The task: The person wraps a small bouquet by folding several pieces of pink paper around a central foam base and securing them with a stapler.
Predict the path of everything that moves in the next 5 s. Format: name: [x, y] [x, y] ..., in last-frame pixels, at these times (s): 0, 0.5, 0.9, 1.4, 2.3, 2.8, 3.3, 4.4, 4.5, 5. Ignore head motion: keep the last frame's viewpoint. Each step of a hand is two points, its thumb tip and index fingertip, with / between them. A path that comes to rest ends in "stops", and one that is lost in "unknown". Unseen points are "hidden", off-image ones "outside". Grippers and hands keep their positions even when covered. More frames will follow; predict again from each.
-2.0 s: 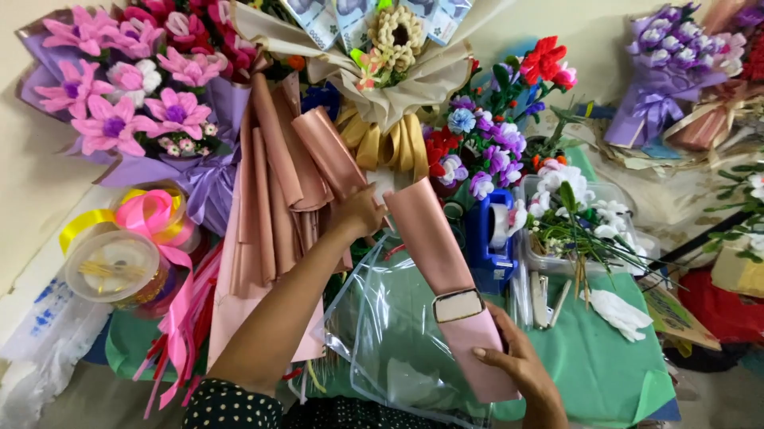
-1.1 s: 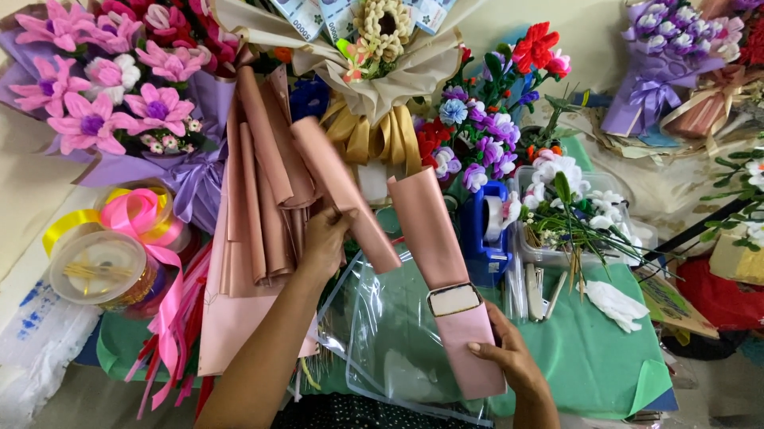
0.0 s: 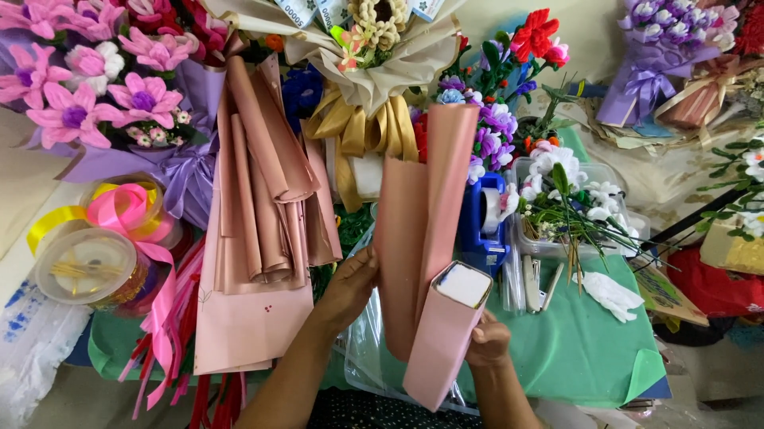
pink-wrapped foam base with attached paper: [454, 304] [437, 294] [417, 293] [419, 290] [438, 286] [498, 286] [443, 291] [431, 280] [460, 316] [460, 316]
rose-pink wrapping paper sheet: [401, 256] [391, 257] [374, 255] [371, 254] [348, 234] [393, 256] [362, 307] [401, 290] [401, 290] [402, 237]
left hand: [374, 256]/[392, 248] [378, 273]/[395, 284] [352, 278]/[354, 307] [387, 290]/[382, 280] [356, 259]/[353, 254] [364, 280]/[367, 274] [315, 292]/[331, 312] [375, 266]/[364, 296] [393, 264]/[382, 283] [387, 258]/[370, 218]
right hand: [472, 335]/[450, 304] [455, 327]/[434, 290] [441, 327]/[425, 286] [441, 323]/[427, 280] [456, 319]/[442, 281] [514, 325]/[506, 273] [458, 317]/[444, 289] [417, 310]/[404, 276] [407, 308]/[399, 297] [414, 286]/[412, 252]

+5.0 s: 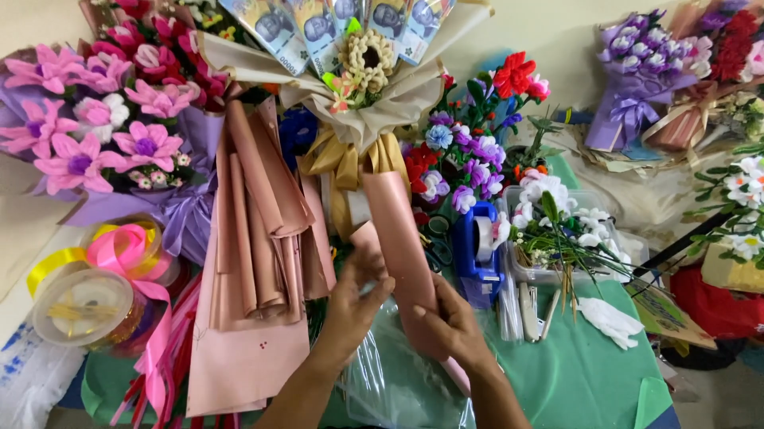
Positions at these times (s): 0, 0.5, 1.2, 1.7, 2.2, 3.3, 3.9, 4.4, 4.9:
rose-pink wrapping paper sheet: [403, 262] [410, 278] [403, 258] [400, 258] [381, 251] [396, 259] [380, 261] [369, 276] [368, 270]
left hand: [389, 283]/[372, 245] [392, 292]/[397, 273] [398, 267]/[396, 230] [396, 273]/[378, 237] [364, 257]/[351, 230] [364, 277]/[354, 233] [383, 276]/[387, 274] [359, 273]/[349, 242] [335, 262]/[327, 233]
right hand: [416, 310]/[413, 277] [432, 296]/[432, 274] [413, 269]/[405, 259] [421, 264]/[415, 247] [403, 272]/[401, 258] [406, 288]/[408, 294] [389, 292]/[391, 299] [403, 288]/[404, 294] [398, 272]/[403, 273]

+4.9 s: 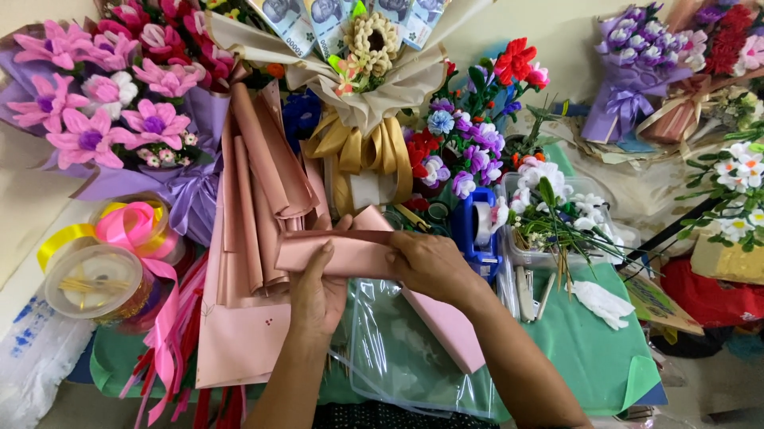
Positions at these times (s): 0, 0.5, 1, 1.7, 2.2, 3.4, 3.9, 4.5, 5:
rose-pink wrapping paper sheet: [364, 254] [374, 245] [382, 241] [405, 237] [407, 243] [394, 283] [402, 292] [386, 324] [414, 259]
left hand: [332, 245]/[324, 217] [331, 248]/[328, 237] [323, 252]/[334, 242] [341, 262]/[359, 255] [353, 285]/[362, 283] [359, 277]/[360, 268] [361, 290]/[357, 250] [404, 326]/[404, 322] [395, 286]/[364, 234]
right hand: [394, 256]/[398, 257] [391, 228]/[400, 230] [392, 220]/[398, 217] [378, 271]/[410, 228] [410, 254]/[415, 259] [418, 290]/[410, 270] [433, 278]/[434, 254] [424, 322]/[412, 276] [436, 280]/[437, 288]

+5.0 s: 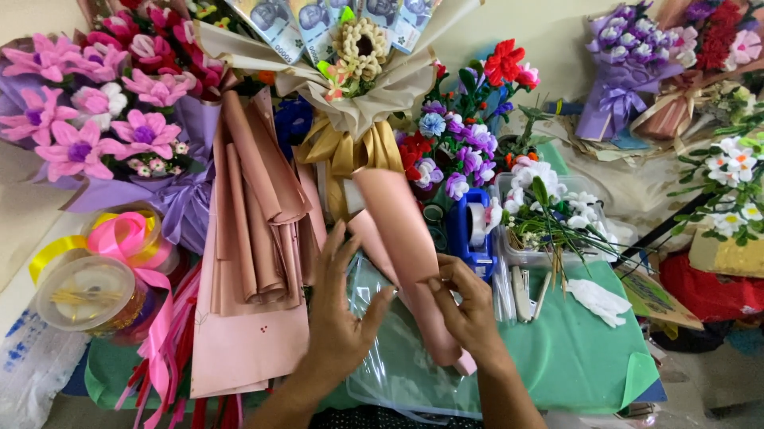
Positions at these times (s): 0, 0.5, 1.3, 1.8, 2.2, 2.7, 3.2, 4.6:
rose-pink wrapping paper sheet: [409, 260] [386, 274] [390, 281] [414, 289] [425, 298] [427, 296] [430, 300] [389, 293]
left hand: [390, 287]/[358, 236] [396, 290]/[389, 268] [389, 283]/[378, 261] [393, 302]/[359, 260] [417, 300]/[406, 272] [426, 305]/[411, 270] [442, 327]/[428, 285] [385, 316]/[380, 290]
right hand: [432, 280]/[433, 288] [406, 285]/[403, 291] [416, 289]/[421, 288] [444, 285]/[449, 273] [452, 287]/[456, 275] [468, 315]/[466, 291] [468, 311]/[462, 290] [415, 338]/[413, 325]

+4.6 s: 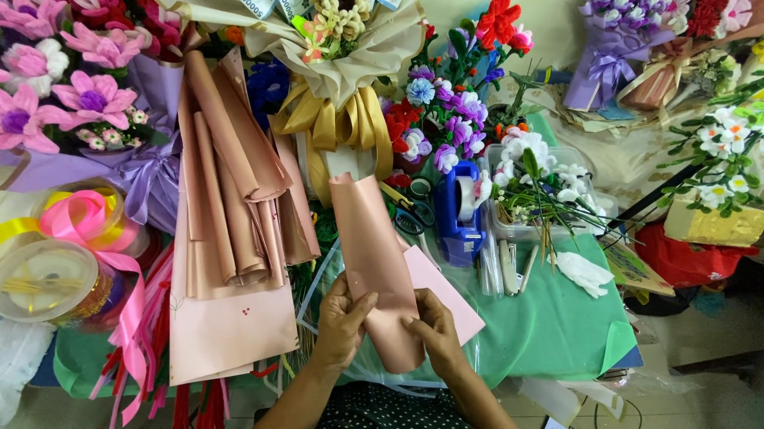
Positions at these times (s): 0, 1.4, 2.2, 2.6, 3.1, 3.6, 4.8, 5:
rose-pink wrapping paper sheet: [377, 272] [407, 344] [383, 282] [384, 278] [386, 271] [376, 227] [377, 247] [376, 245]
left hand: [374, 295]/[368, 268] outside/[366, 419] [345, 234]/[325, 190] [376, 253]/[375, 247] [389, 259]/[378, 266] [373, 201]/[366, 211] [381, 239]/[367, 222] [395, 276]/[379, 257]
right hand: [405, 316]/[403, 303] [450, 270]/[446, 257] [412, 334]/[432, 347] [404, 325]/[427, 338] [403, 323]/[423, 337] [399, 283]/[406, 296] [405, 301]/[404, 303] [402, 301]/[404, 308]

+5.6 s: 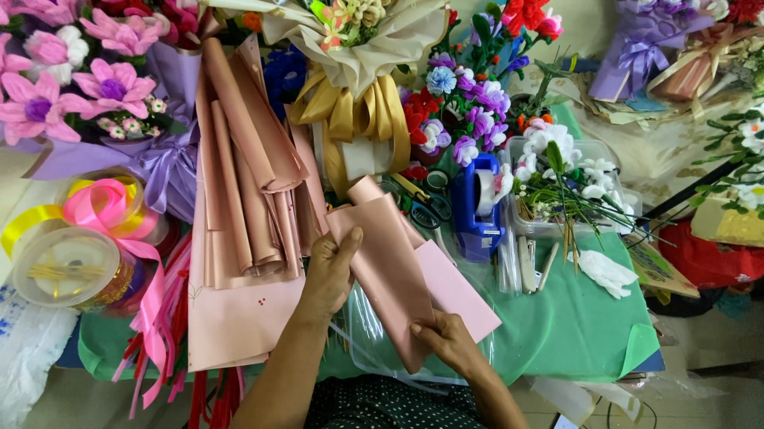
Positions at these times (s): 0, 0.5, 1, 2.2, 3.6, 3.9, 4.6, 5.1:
rose-pink wrapping paper sheet: [388, 276] [388, 257] [393, 234] [324, 176] [321, 186] [326, 185] [396, 217] [400, 225]
left hand: [359, 231]/[343, 258] [387, 248]/[376, 268] [393, 255]/[371, 220] [371, 192]/[374, 182] [361, 209]/[365, 190] [363, 206]/[372, 193] [425, 245]/[427, 269] [417, 260]/[420, 273]
right hand: [414, 327]/[411, 337] [410, 308]/[420, 319] [428, 294]/[433, 296] [449, 246]/[444, 243] [412, 254]/[422, 274] [428, 252]/[431, 253] [408, 196]/[413, 209] [407, 162]/[411, 178]

